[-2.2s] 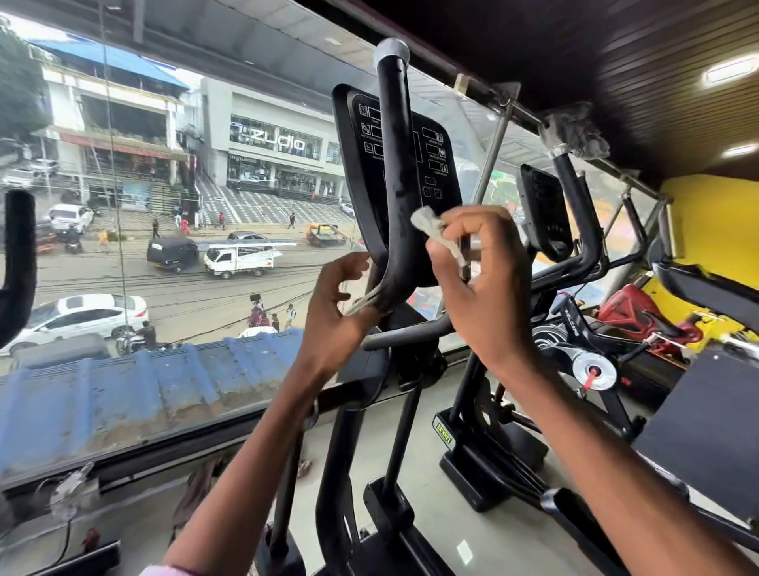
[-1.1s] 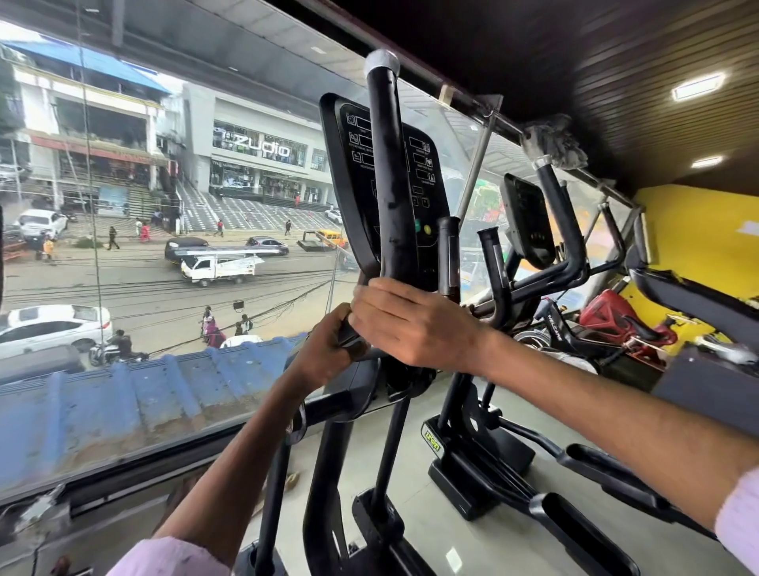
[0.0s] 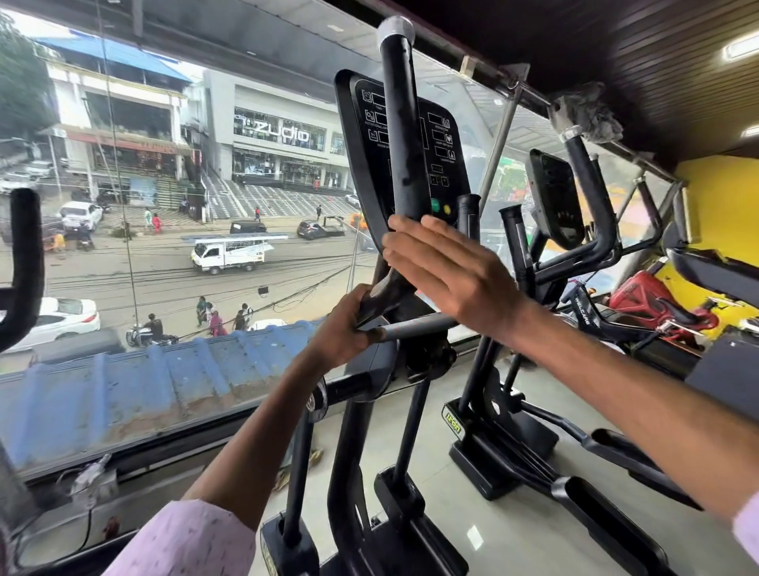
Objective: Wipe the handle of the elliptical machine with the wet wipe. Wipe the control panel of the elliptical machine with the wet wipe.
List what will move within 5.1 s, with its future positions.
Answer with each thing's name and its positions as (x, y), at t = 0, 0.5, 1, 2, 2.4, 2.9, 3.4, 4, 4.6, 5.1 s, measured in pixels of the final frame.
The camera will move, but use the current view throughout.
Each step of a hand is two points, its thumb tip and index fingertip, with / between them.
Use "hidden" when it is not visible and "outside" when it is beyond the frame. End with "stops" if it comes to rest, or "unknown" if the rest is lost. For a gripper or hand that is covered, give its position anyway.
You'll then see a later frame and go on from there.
white wet wipe: (382, 283) hidden hidden (403, 329) (441, 554) outside hidden hidden hidden hidden
left hand: (379, 333)/(377, 305) (379, 334)/(381, 306) (357, 333)/(376, 310) (352, 368)/(351, 328) (412, 529)/(413, 553) outside unknown
right hand: (411, 252)/(391, 245) (391, 270)/(396, 264) (402, 285)/(405, 286) (421, 321)/(412, 302) (437, 557)/(432, 527) outside unknown

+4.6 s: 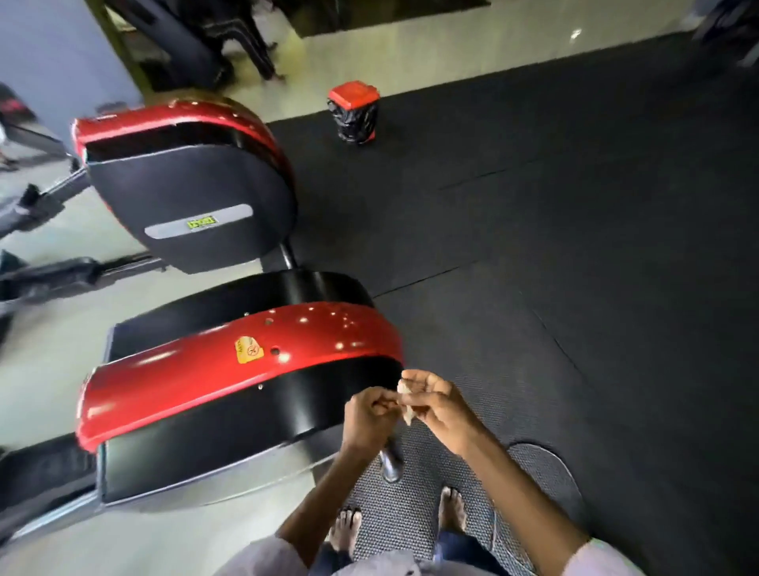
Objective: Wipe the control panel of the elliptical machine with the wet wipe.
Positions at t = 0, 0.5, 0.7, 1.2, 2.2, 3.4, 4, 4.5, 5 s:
white wet wipe: (406, 400) (389, 394) (377, 390) (358, 407) (336, 425) (385, 382) (475, 298) (459, 196) (380, 136)
left hand: (400, 413)/(405, 405) (371, 398)/(375, 393) (370, 394)/(366, 389) (348, 393)/(348, 404) (307, 391)/(320, 406) (380, 387)/(375, 388) (464, 300)/(461, 301) (452, 200)/(455, 189) (383, 136)/(372, 141)
right hand: (400, 402)/(401, 380) (401, 390)/(381, 372) (388, 385)/(364, 370) (349, 399)/(358, 395) (331, 406)/(317, 379) (391, 375)/(389, 372) (479, 294)/(477, 297) (466, 187)/(463, 188) (381, 138)/(378, 139)

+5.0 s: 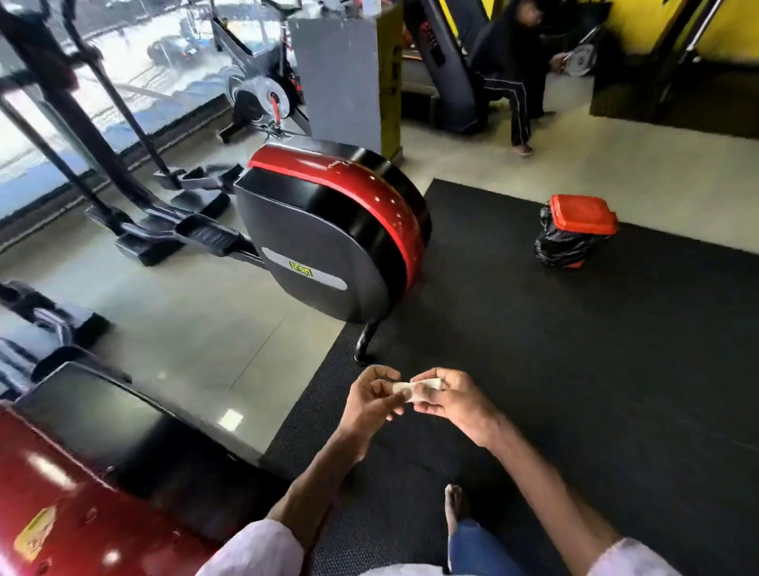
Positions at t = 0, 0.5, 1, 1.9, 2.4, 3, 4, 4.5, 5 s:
white wet wipe: (416, 388) (298, 284) (101, 154) outside outside outside outside outside outside
left hand: (413, 396)/(400, 385) (270, 290)/(264, 290) (59, 173)/(58, 168) outside outside outside outside outside outside
right hand: (416, 391)/(414, 387) (291, 283)/(283, 278) (103, 162)/(90, 156) outside outside outside outside outside outside

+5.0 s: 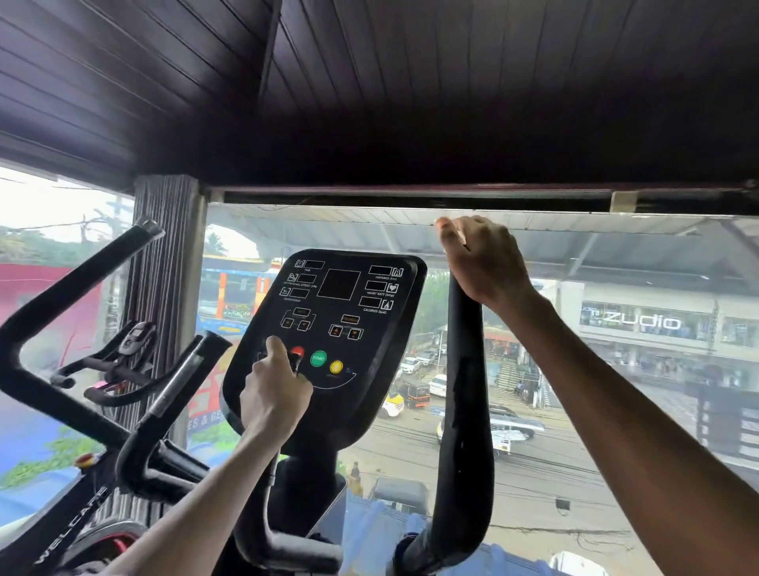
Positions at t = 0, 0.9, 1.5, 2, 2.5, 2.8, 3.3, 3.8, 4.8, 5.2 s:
white wet wipe: (458, 233) (483, 253) hidden hidden (480, 262) (472, 254) (461, 242) (457, 250) (448, 299) (434, 306)
right hand: (442, 218)/(455, 254) (471, 233)/(461, 245) (480, 279)/(471, 281) (490, 288)/(475, 259) (496, 299)/(482, 269) (488, 274)/(458, 270) (480, 283)/(453, 271) (512, 279)/(459, 273) (461, 300)/(443, 306) (482, 307)/(444, 306)

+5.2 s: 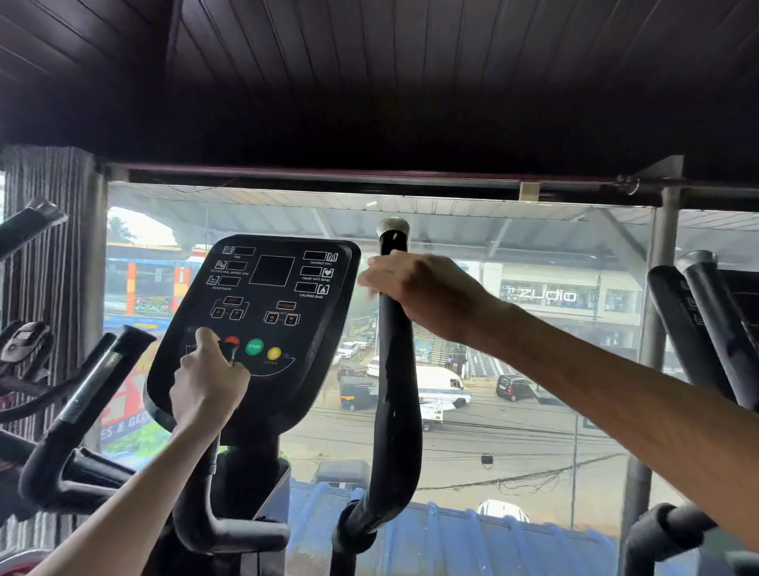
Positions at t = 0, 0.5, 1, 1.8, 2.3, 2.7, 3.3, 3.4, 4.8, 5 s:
white wet wipe: (368, 287) (378, 266) (382, 279) (382, 304) (391, 316) (390, 336) (390, 371) (393, 354) hidden hidden
right hand: (410, 286)/(377, 287) (431, 280)/(389, 274) (449, 303)/(387, 291) (429, 321)/(384, 320) (447, 341)/(394, 332) (421, 377)/(387, 364) (421, 402)/(397, 390) (426, 379)/(395, 367) (409, 319)/(386, 331) (412, 350)/(386, 362)

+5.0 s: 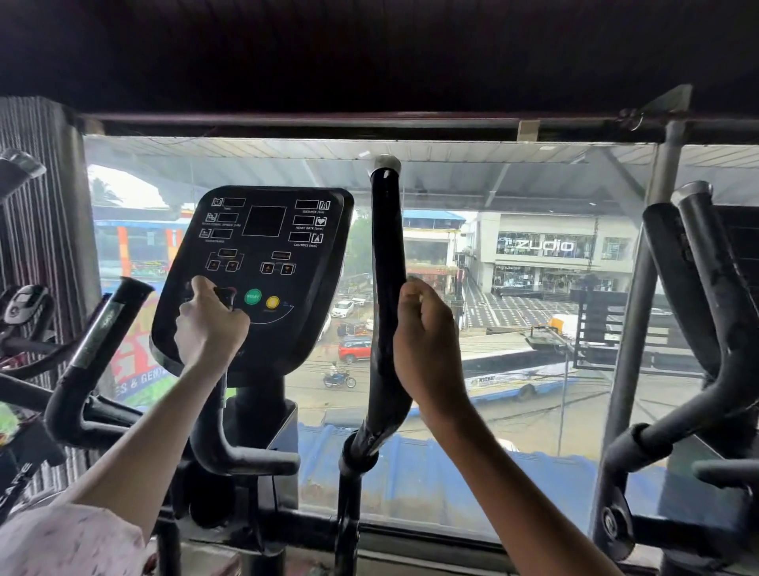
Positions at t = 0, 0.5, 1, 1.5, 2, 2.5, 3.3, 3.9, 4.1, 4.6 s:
right hand: (403, 283)/(379, 297) (397, 227)/(391, 233) (398, 192)/(385, 207) (387, 172)/(361, 167) (374, 220)/(391, 231) (397, 250)/(408, 256) (368, 284)/(387, 288) (370, 375)/(392, 383) (362, 377)/(380, 380) (419, 176)/(412, 194)

